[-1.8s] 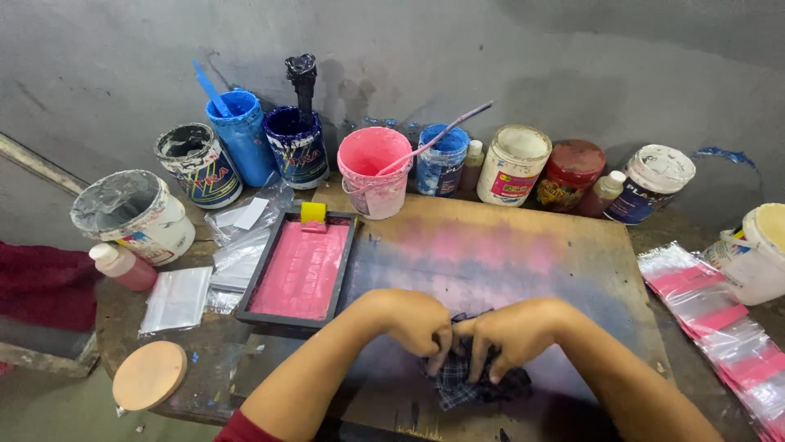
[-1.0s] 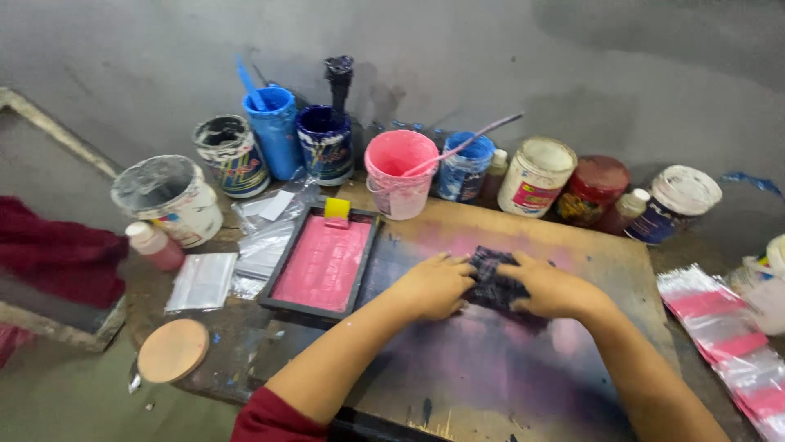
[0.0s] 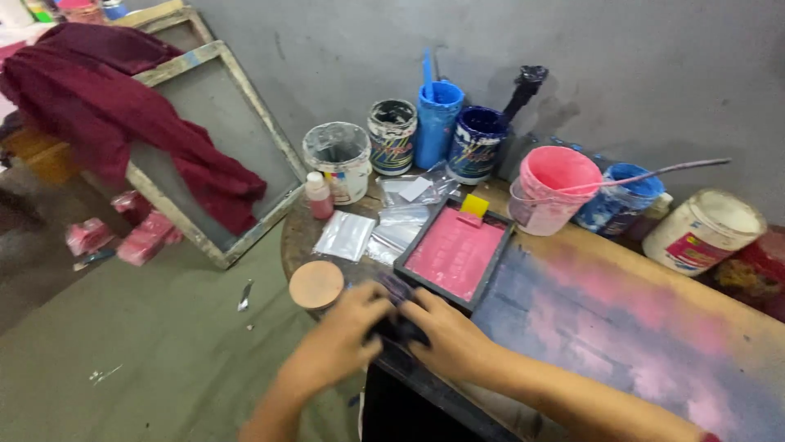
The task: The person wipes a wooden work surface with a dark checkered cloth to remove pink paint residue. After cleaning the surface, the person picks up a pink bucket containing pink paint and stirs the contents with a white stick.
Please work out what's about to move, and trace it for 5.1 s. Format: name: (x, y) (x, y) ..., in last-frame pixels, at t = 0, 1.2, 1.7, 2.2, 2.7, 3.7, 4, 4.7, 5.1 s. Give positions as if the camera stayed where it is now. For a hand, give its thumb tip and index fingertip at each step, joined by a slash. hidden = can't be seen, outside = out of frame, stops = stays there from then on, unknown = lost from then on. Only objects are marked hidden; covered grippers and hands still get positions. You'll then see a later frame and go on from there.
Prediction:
dark checkered cloth: (395, 309) (328, 274) stops
pink paint bucket: (554, 188) (554, 188) (597, 197) (628, 247) (641, 253) (641, 262) (628, 278) (636, 258) (638, 244)
paint-stained white stirring stick: (646, 176) (646, 176) (720, 211) (754, 296) (769, 306) (773, 327) (757, 333) (775, 292) (771, 272)
left hand: (375, 340)/(394, 323) (516, 224)/(502, 184) (556, 238)/(556, 182) (615, 294)/(579, 211) (617, 296)/(577, 224) (611, 316)/(581, 231) (607, 313)/(585, 228) (626, 299)/(598, 220) (618, 282)/(594, 208)
right hand: (416, 344)/(403, 322) (588, 234)/(588, 213) (601, 244)/(607, 227) (637, 296)/(640, 281) (722, 342)/(697, 271) (729, 292)/(702, 325) (726, 302)/(694, 332) (771, 276)/(739, 289) (772, 266)/(758, 261)

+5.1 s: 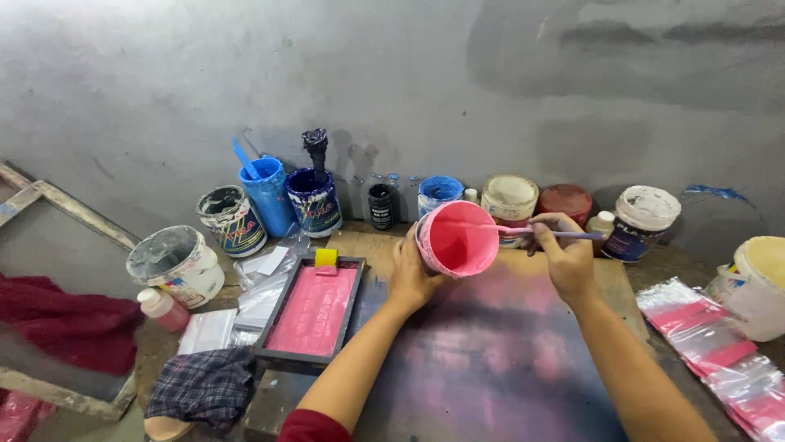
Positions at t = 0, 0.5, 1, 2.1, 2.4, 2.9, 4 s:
paint-stained white stirring stick: (530, 231) (496, 263) (498, 278) (504, 302) (486, 314) (501, 300) (499, 310)
right hand: (536, 224)/(529, 223) (506, 262)/(491, 260) (493, 278)/(486, 271) (499, 295)/(494, 289) (482, 310)/(476, 305) (495, 295)/(491, 290) (495, 304)/(490, 302)

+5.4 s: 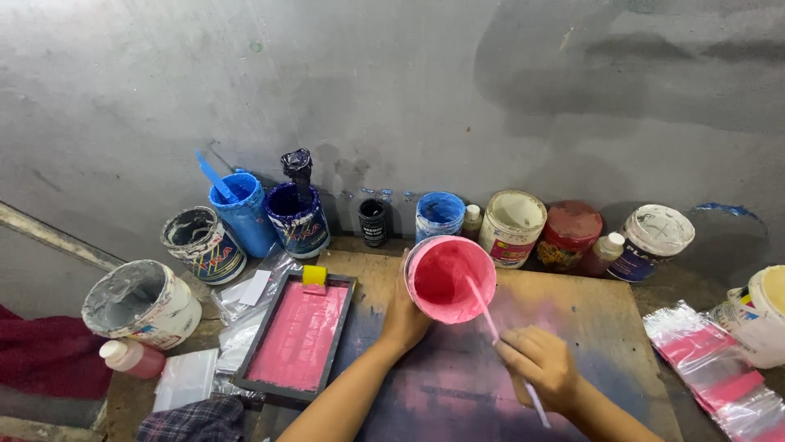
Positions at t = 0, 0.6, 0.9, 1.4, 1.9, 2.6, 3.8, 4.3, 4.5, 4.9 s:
paint-stained white stirring stick: (502, 345) (490, 372) (504, 350) (515, 343) (499, 345) (505, 340) (494, 336) (495, 333) (475, 341) (492, 329)
right hand: (506, 352)/(495, 347) (489, 382)/(485, 375) (509, 367)/(503, 358) (513, 347)/(509, 341) (504, 364)/(497, 353) (504, 349)/(497, 340) (494, 343)/(484, 332) (497, 338)/(485, 327) (485, 355)/(466, 341) (495, 340)/(483, 327)

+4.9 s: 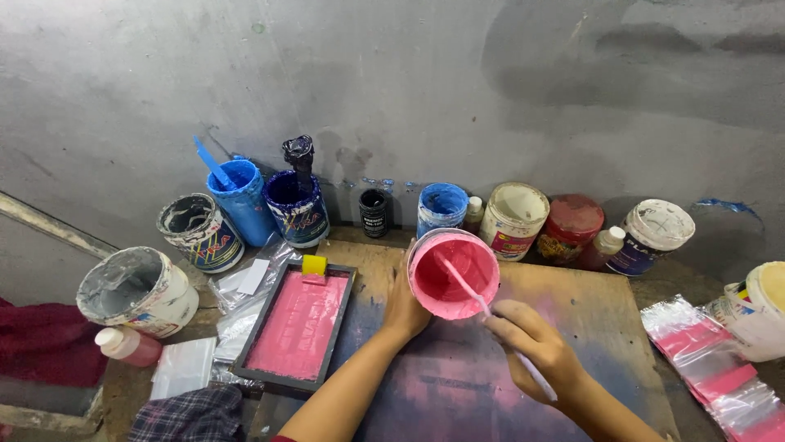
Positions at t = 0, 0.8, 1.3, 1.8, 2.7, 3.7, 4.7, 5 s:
paint-stained white stirring stick: (494, 320) (489, 344) (490, 342) (498, 330) (495, 336) (509, 329) (510, 318) (525, 320)
right hand: (497, 331)/(486, 319) (503, 358)/(483, 354) (502, 355)/(484, 351) (508, 341)/(490, 339) (509, 350)/(491, 349) (522, 342)/(505, 342) (511, 324)/(502, 317) (521, 327)/(514, 321)

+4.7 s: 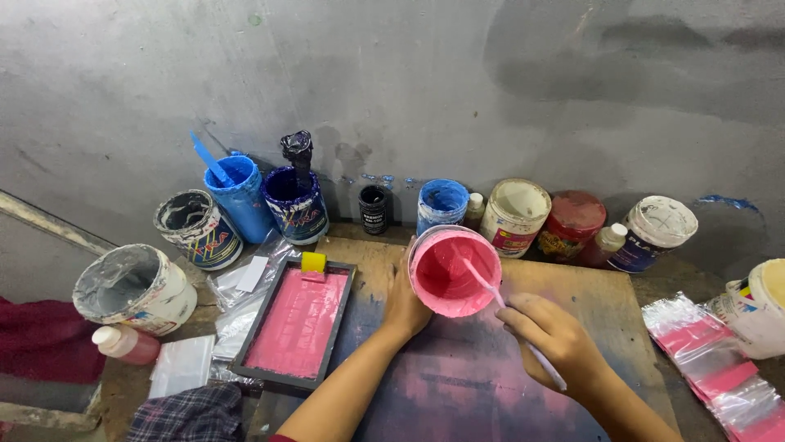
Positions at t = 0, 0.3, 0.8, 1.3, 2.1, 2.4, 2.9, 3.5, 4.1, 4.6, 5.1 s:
pink paint bucket: (454, 271) (455, 271) (454, 271) (455, 271) (456, 271) (458, 271) (458, 271) (459, 271) (459, 271) (466, 270) (471, 269)
paint-stained white stirring stick: (512, 316) (527, 318) (525, 298) (529, 298) (528, 305) (532, 310) (503, 322) (509, 324) (510, 332) (492, 328) (498, 327)
right hand: (513, 321)/(504, 315) (522, 325)/(515, 318) (536, 297)/(523, 298) (542, 299)/(529, 300) (527, 312)/(515, 306) (536, 315)/(526, 309) (505, 328)/(493, 320) (503, 329)/(498, 320) (512, 343)/(507, 338) (503, 345)/(486, 334) (501, 343)/(491, 334)

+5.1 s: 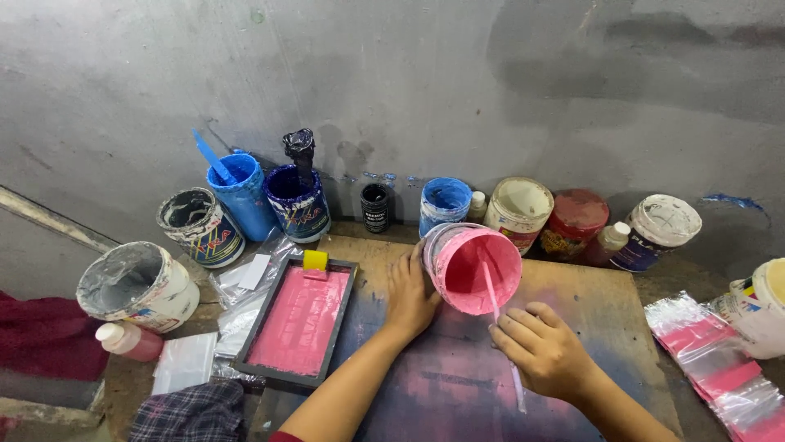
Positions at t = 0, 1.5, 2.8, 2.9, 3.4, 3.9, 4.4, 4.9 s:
pink paint bucket: (473, 268) (453, 270) stops
paint-stained white stirring stick: (500, 325) (504, 332) (505, 336) (499, 341) (499, 346) (497, 351) (498, 348) (489, 342)
left hand: (445, 289)/(422, 243) (447, 288)/(406, 248) stops
right hand: (503, 341)/(493, 333) (512, 337)/(496, 327) (507, 349)/(496, 334) (494, 349)/(491, 344) (500, 365)/(492, 348) (495, 369)/(490, 354) (494, 360)/(489, 349) (488, 353)/(480, 343)

